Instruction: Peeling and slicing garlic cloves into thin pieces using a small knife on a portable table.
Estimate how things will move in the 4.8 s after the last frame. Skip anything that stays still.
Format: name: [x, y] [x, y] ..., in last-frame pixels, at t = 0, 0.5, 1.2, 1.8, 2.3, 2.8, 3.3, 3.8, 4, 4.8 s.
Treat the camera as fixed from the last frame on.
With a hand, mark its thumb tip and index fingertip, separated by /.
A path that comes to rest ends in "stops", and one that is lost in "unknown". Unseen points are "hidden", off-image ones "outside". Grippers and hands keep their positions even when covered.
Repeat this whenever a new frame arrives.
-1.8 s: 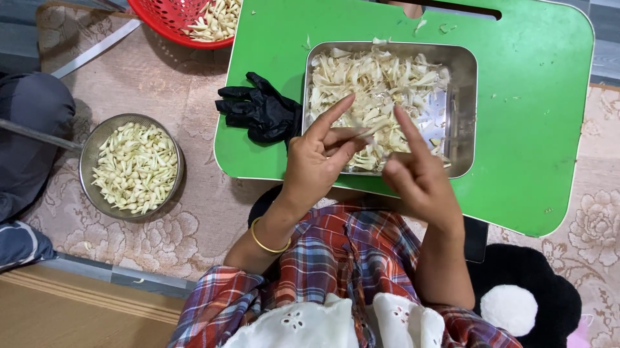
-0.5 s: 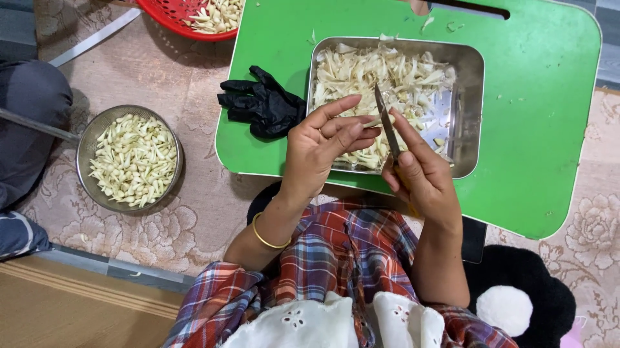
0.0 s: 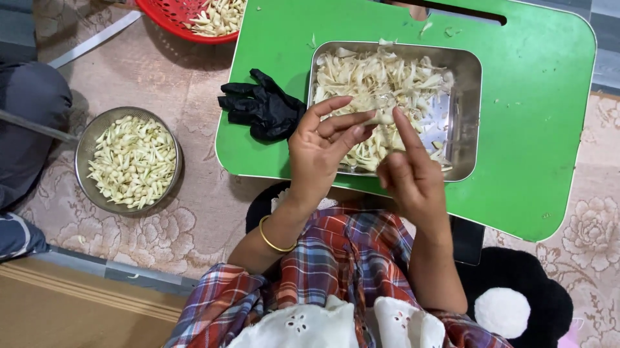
small knife with yellow handle: [386, 138] [384, 139] [380, 133] [397, 139] [413, 127] [425, 127] [389, 140] [394, 115] [397, 127] [361, 154]
garlic clove: [381, 118] [383, 117] [359, 117] [370, 120] [377, 127] [379, 130] [364, 123] [355, 121] [362, 123] [361, 138]
left hand: [359, 127]/[348, 97] [361, 124]/[340, 89] [361, 122]/[337, 86] [363, 121]/[371, 112] [367, 132]/[374, 119] [373, 134]/[378, 124] [369, 131]/[364, 109] [365, 128]/[360, 110] [366, 132]/[362, 116] [365, 140]/[360, 135]
right hand: [395, 154]/[398, 111] [388, 152]/[395, 110] [391, 150]/[382, 115] [407, 156]/[408, 100] [424, 148]/[411, 112] [431, 145]/[421, 109] [400, 156]/[388, 122] [394, 151]/[398, 114] [402, 150]/[398, 114] [373, 180]/[366, 144]

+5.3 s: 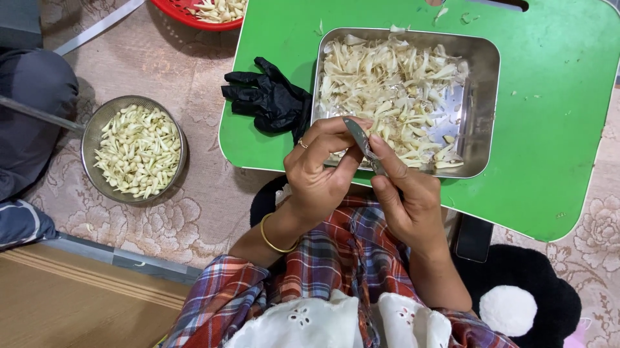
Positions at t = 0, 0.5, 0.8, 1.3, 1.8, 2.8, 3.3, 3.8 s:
small knife with yellow handle: [368, 151] [427, 110] [437, 106] [451, 101] [444, 104] [375, 133] [381, 130] [387, 127]
garlic clove: [362, 128] [357, 125] [222, 137] [112, 146] hidden hidden hidden hidden
left hand: [370, 136]/[366, 139] [363, 128]/[353, 109] [220, 85]/[209, 75] [121, 145]/[119, 136] [353, 115]/[359, 122] [354, 113]/[355, 100] [353, 103]/[356, 94] [357, 115]/[353, 106]
right hand: [376, 177]/[372, 140] [426, 136]/[438, 92] [430, 137]/[442, 101] [447, 117]/[451, 96] [444, 127]/[434, 106] [384, 154]/[384, 107] [423, 125]/[415, 106] [398, 143]/[385, 105]

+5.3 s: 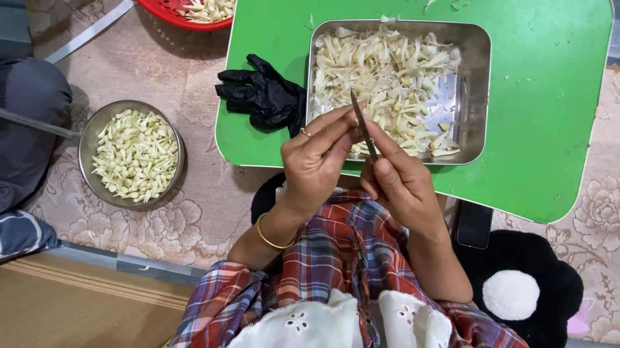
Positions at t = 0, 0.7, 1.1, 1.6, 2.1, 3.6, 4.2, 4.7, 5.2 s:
small knife with yellow handle: [369, 143] [368, 143] [373, 141] [370, 143] [366, 150] [428, 106] [355, 159] [350, 159] [356, 155]
left hand: [357, 130]/[361, 115] [358, 133]/[363, 118] [357, 132]/[358, 116] [358, 132]/[360, 120] [355, 134]/[356, 122] [348, 138]/[349, 117] [361, 146]/[363, 127] [358, 150]/[361, 133] [354, 147]/[355, 141]
right hand: [378, 160]/[363, 120] [381, 160]/[366, 120] [383, 160]/[368, 119] [378, 164]/[364, 129] [375, 173]/[362, 131] [432, 119]/[417, 103] [368, 180]/[357, 140] [363, 183]/[353, 149] [364, 175]/[353, 143]

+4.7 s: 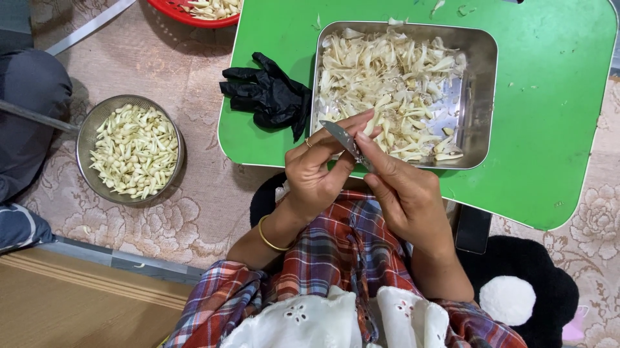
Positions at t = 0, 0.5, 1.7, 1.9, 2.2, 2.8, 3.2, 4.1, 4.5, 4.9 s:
small knife with yellow handle: [356, 153] [362, 149] [367, 141] [364, 135] [386, 116] [391, 132] [361, 134] [426, 96] [376, 137] [367, 126]
garlic clove: [369, 127] [366, 125] [360, 125] [361, 121] [363, 130] [360, 115] [356, 118] [362, 115] [370, 121] [366, 114]
left hand: [365, 144]/[369, 126] [361, 141]/[362, 135] [358, 135]/[358, 130] [363, 137]/[359, 132] [356, 138]/[359, 125] [351, 122]/[354, 101] [357, 132]/[363, 128] [352, 119]/[360, 101] [364, 125]/[373, 112] [359, 126]/[363, 116]
right hand: [368, 177]/[360, 142] [369, 169]/[360, 137] [376, 165]/[372, 127] [375, 159]/[369, 126] [393, 140]/[393, 106] [398, 149]/[409, 101] [374, 156]/[367, 122] [423, 115]/[426, 111] [386, 156]/[382, 109] [376, 149]/[366, 113]

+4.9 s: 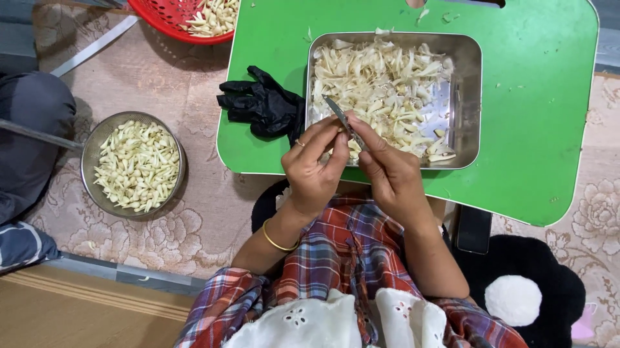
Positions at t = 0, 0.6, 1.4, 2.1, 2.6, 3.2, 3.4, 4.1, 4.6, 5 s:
small knife with yellow handle: [351, 131] [368, 116] [378, 137] [353, 152] [355, 151] [349, 127] [393, 93] [368, 149] [383, 127] [396, 109]
garlic clove: [349, 120] [361, 127] [340, 128] [322, 117] [345, 130] [343, 126] [354, 135] [337, 129] [340, 120] [341, 113]
left hand: [344, 131]/[346, 122] [352, 144]/[358, 131] [346, 128]/[351, 102] [334, 126]/[342, 105] [349, 140]/[356, 123] [343, 127]/[348, 140] [351, 135]/[363, 126] [346, 136]/[349, 118] [340, 126]/[337, 115] [334, 121]/[335, 102]
right hand: [361, 153]/[348, 119] [379, 148]/[372, 115] [388, 160]/[387, 115] [352, 169]/[366, 122] [366, 174]/[359, 129] [366, 153]/[355, 121] [397, 121]/[394, 92] [375, 165]/[370, 119] [402, 124]/[399, 89] [402, 133]/[413, 105]

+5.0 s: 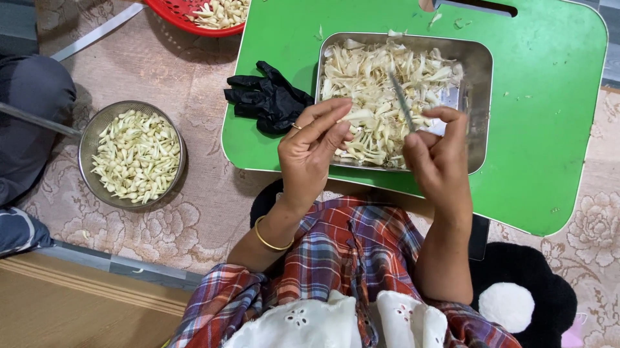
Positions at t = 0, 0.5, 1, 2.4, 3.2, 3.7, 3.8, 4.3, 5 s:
small knife with yellow handle: [407, 114] [368, 145] hidden [418, 118] [382, 126] [375, 127] [376, 126] [426, 93] [407, 112]
garlic clove: [355, 115] [351, 125] [361, 134] [342, 114] [367, 120] [367, 122] [369, 121] stops
left hand: [348, 122]/[350, 103] [350, 132]/[355, 110] [360, 140]/[362, 127] [338, 125]/[332, 120] [362, 133]/[356, 129] [369, 126]/[371, 124] [370, 125]/[373, 123] [372, 121]/[375, 110] [367, 121]/[370, 105]
right hand: [411, 138]/[424, 111] [380, 165]/[366, 127] [392, 165]/[372, 129] [419, 134]/[425, 95] [392, 154]/[382, 114] [385, 151]/[377, 115] [387, 150]/[377, 117] [420, 125]/[423, 89] [409, 131]/[422, 97]

